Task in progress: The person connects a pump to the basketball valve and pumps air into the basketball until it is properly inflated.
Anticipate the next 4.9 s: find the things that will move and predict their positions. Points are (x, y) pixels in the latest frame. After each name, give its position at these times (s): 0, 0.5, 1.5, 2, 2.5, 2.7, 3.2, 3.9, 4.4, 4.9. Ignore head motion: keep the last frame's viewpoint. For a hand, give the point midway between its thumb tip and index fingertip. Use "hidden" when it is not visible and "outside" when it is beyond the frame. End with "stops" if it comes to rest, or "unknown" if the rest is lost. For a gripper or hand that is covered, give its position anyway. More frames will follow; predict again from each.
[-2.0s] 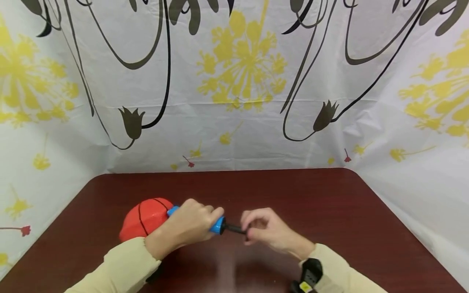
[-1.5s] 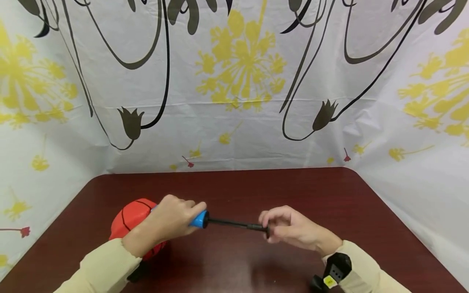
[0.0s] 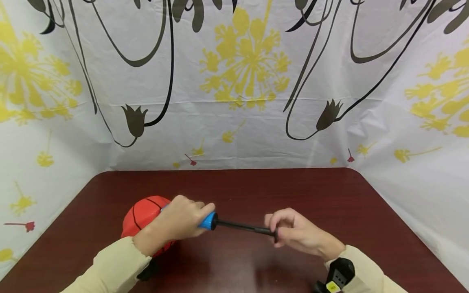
small orange basketball: (151, 226) (156, 228) (145, 224) (158, 224) (154, 226) (157, 229) (143, 232) (146, 228) (148, 225) (163, 223)
blue and black hand pump: (194, 217) (202, 222) (194, 217) (205, 221) (204, 224) (207, 231) (203, 226) (201, 224) (197, 221) (211, 226)
left hand: (214, 219) (220, 224) (216, 222) (223, 224) (222, 227) (226, 232) (221, 228) (220, 226) (218, 225) (229, 228)
right hand: (274, 232) (253, 230) (271, 231) (265, 231) (243, 237) (253, 241) (255, 233) (267, 233) (277, 238) (252, 238)

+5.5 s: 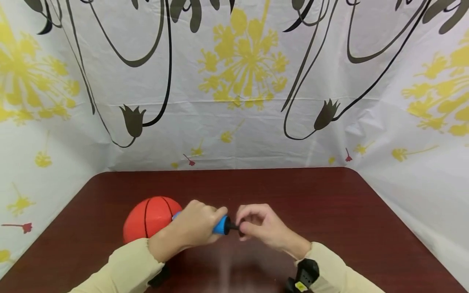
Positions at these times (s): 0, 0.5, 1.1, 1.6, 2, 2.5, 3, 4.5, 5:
small orange basketball: (154, 226) (143, 224) (149, 230) (165, 231) (145, 223) (159, 223) (152, 224) (150, 232) (136, 231)
blue and black hand pump: (205, 222) (192, 218) (198, 223) (209, 224) (194, 222) (205, 225) (204, 227) (205, 229) (192, 223)
left hand: (222, 223) (213, 222) (218, 227) (228, 227) (214, 222) (222, 228) (220, 228) (224, 233) (213, 226)
right hand: (246, 225) (271, 231) (274, 237) (251, 230) (276, 232) (260, 239) unknown

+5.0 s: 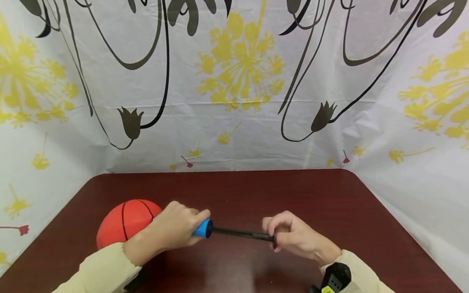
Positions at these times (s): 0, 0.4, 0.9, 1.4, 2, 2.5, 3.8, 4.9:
small orange basketball: (131, 232) (144, 223) (143, 222) (147, 224) (154, 219) (156, 231) (135, 230) (150, 231)
blue and black hand pump: (188, 225) (199, 225) (200, 224) (201, 220) (206, 224) (204, 228) (190, 230) (204, 232)
left hand: (209, 227) (219, 227) (217, 225) (219, 222) (223, 225) (223, 232) (209, 233) (224, 234)
right hand: (272, 239) (241, 236) (261, 243) (279, 238) (262, 234) (245, 236) (256, 245) (253, 239)

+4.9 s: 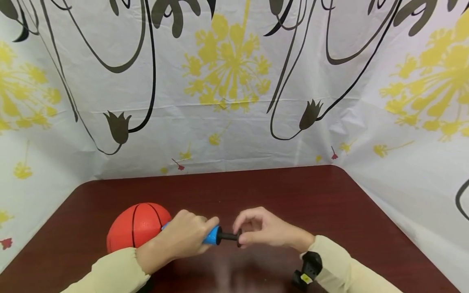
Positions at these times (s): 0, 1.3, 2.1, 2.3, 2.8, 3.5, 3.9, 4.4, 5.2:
small orange basketball: (140, 235) (140, 237) (138, 227) (132, 230) (136, 230) (147, 222) (126, 240) (136, 239) (137, 231)
blue and black hand pump: (196, 233) (191, 230) (192, 225) (188, 223) (192, 226) (196, 227) (181, 227) (194, 234) (195, 233)
left hand: (216, 234) (212, 230) (212, 227) (208, 224) (212, 229) (212, 228) (203, 228) (215, 234) (215, 234)

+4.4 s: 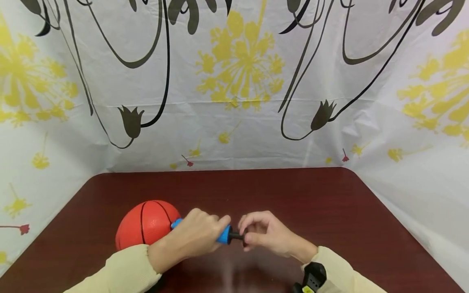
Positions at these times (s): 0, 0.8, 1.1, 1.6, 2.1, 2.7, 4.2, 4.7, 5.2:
small orange basketball: (149, 233) (151, 225) (136, 235) (144, 222) (151, 223) (140, 224) (146, 228) (136, 231) (147, 232)
blue and black hand pump: (205, 230) (206, 230) (195, 228) (196, 221) (204, 221) (200, 228) (199, 226) (188, 223) (200, 231)
left hand: (225, 232) (225, 231) (218, 228) (217, 223) (224, 221) (218, 229) (217, 229) (210, 227) (220, 233)
right hand: (250, 238) (259, 239) (281, 227) (265, 231) (247, 226) (252, 241) (253, 234) (272, 231) (244, 237)

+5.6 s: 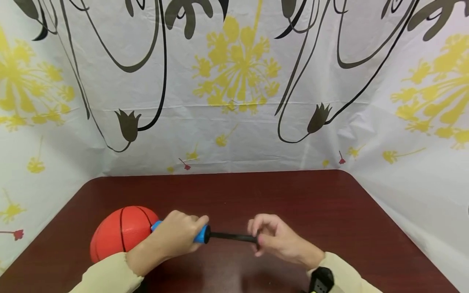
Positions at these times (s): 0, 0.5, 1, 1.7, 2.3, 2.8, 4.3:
small orange basketball: (126, 240) (134, 237) (150, 237) (149, 220) (154, 228) (167, 224) hidden
blue and black hand pump: (185, 231) (188, 232) (199, 238) (201, 225) (210, 230) (217, 227) hidden
left hand: (207, 233) (209, 235) (219, 237) (220, 228) (227, 234) (219, 226) unknown
right hand: (259, 237) (254, 243) (240, 241) (242, 235) (227, 244) (234, 236) unknown

